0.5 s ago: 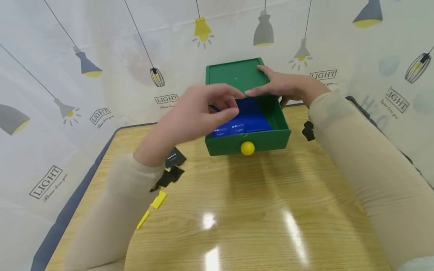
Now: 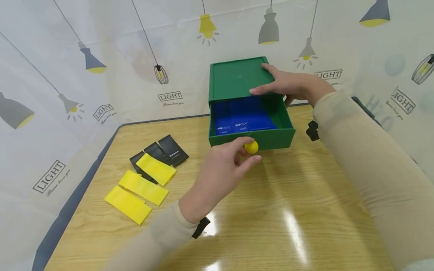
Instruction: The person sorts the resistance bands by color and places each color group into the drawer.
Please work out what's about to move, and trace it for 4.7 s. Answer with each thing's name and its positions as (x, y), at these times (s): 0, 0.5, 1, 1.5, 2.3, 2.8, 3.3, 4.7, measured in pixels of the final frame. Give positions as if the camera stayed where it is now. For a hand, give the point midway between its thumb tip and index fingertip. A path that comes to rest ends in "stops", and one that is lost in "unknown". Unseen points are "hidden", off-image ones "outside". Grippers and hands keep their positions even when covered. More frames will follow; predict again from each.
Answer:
green drawer with yellow knob: (252, 139) (249, 129) (246, 106) stops
green drawer with yellow knob: hidden hidden (249, 126) (246, 125) (247, 128) (248, 139) (249, 144) (250, 149)
left hand: (256, 149) (251, 136) (248, 110) (244, 128) (247, 131) (249, 146) (250, 154) (224, 143)

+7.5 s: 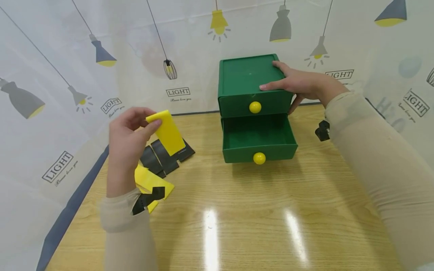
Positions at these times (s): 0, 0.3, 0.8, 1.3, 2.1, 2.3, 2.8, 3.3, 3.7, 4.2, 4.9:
yellow resistance band: (169, 132) (183, 137) (218, 154) (231, 135) stops
left hand: (162, 117) (175, 118) (211, 132) (225, 112) (231, 118) (231, 120) (232, 124) (231, 126) (229, 124) (214, 118) (130, 146)

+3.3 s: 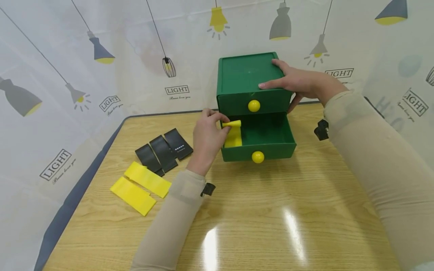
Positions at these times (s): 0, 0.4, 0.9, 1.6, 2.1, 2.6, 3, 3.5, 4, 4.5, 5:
yellow resistance band: (147, 179) (147, 179) (147, 179) (147, 179) (150, 180) (150, 179) (146, 176) (148, 177) (145, 154) (173, 146) (173, 142)
left hand: (230, 124) (228, 122) (213, 116) (128, 144) (134, 165) (136, 166) (139, 158) (140, 153) (141, 134) (164, 119) (169, 119)

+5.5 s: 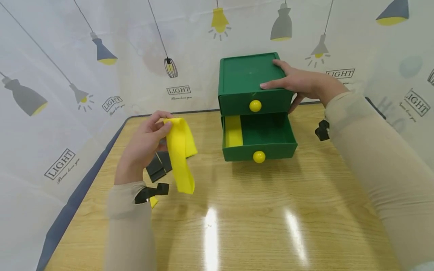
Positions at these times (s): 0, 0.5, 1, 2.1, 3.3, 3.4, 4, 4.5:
yellow resistance band: (178, 151) (189, 158) (189, 160) (186, 133) (248, 142) (249, 139) (250, 133) (252, 134)
left hand: (178, 123) (181, 141) (190, 152) (182, 116) (247, 114) (248, 114) (244, 112) (246, 123)

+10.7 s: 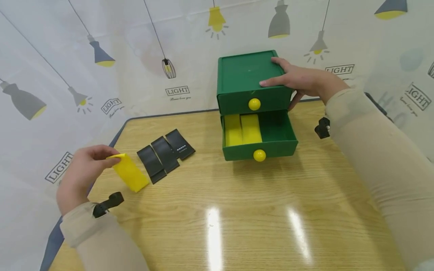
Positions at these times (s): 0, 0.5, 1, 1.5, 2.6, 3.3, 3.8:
yellow resistance band: (130, 172) (155, 152) (206, 141) (286, 136) (274, 125) stops
left hand: (128, 155) (146, 134) (196, 120) (279, 109) (269, 102) (269, 118) (270, 117)

